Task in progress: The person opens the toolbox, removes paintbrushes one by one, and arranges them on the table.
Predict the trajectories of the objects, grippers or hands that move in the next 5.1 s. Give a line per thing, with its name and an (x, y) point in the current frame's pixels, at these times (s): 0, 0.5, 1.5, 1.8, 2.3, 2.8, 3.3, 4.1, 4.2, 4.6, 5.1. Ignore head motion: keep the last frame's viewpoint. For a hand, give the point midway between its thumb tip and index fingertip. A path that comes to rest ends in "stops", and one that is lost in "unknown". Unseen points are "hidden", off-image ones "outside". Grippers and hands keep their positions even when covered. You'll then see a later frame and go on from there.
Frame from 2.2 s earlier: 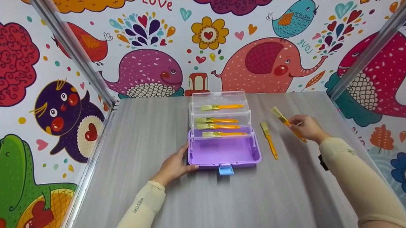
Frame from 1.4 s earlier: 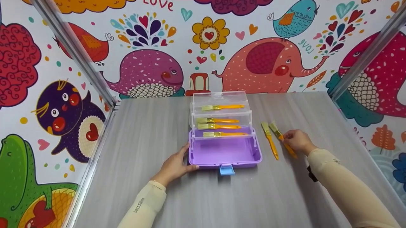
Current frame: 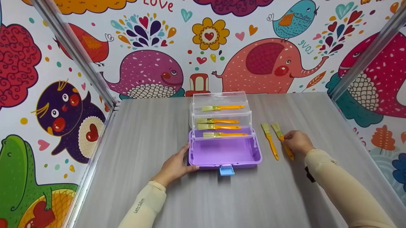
right hand: (282, 144) (286, 138) (253, 107) (242, 106) (226, 106) (222, 106) (224, 110) stops

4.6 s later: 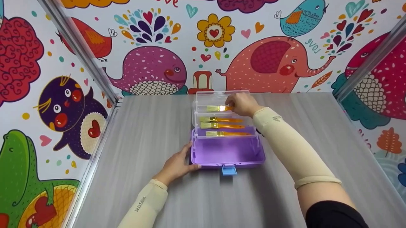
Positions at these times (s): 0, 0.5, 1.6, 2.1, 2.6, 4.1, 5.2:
orange-handled paintbrush: (226, 108) (227, 108) (240, 100) (267, 112) (295, 131) (300, 143) (299, 139)
right hand: (229, 110) (229, 111) (242, 102) (268, 116) (293, 134) (298, 145) (268, 123)

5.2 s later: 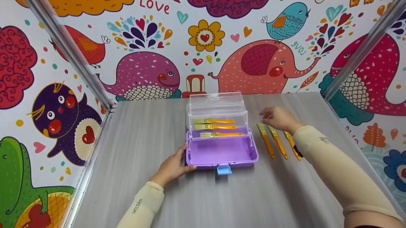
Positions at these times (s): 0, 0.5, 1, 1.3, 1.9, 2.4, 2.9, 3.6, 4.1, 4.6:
right hand: (260, 122) (234, 125) (221, 132) stops

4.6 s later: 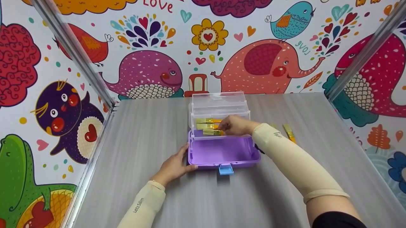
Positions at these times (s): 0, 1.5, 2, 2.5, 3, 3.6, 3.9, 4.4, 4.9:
orange-handled paintbrush: (223, 132) (252, 116) (294, 129) (309, 139) stops
right hand: (223, 134) (249, 118) (288, 129) (303, 139) (303, 141) (303, 143) (304, 143) (304, 142) (298, 130)

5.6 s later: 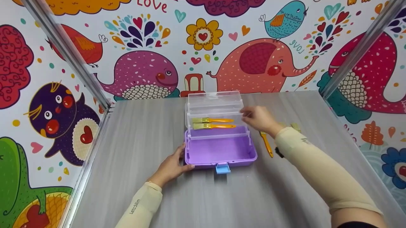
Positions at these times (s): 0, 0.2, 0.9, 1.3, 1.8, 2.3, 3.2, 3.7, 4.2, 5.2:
orange-handled paintbrush: (214, 126) (214, 126) (214, 125) (214, 126) (215, 128) (214, 127) (240, 107) (277, 112) (296, 123) (309, 136)
right hand: (241, 119) (225, 125) (217, 128) (217, 128) (217, 130) (217, 130) (243, 113) (277, 117) (295, 128) (309, 141)

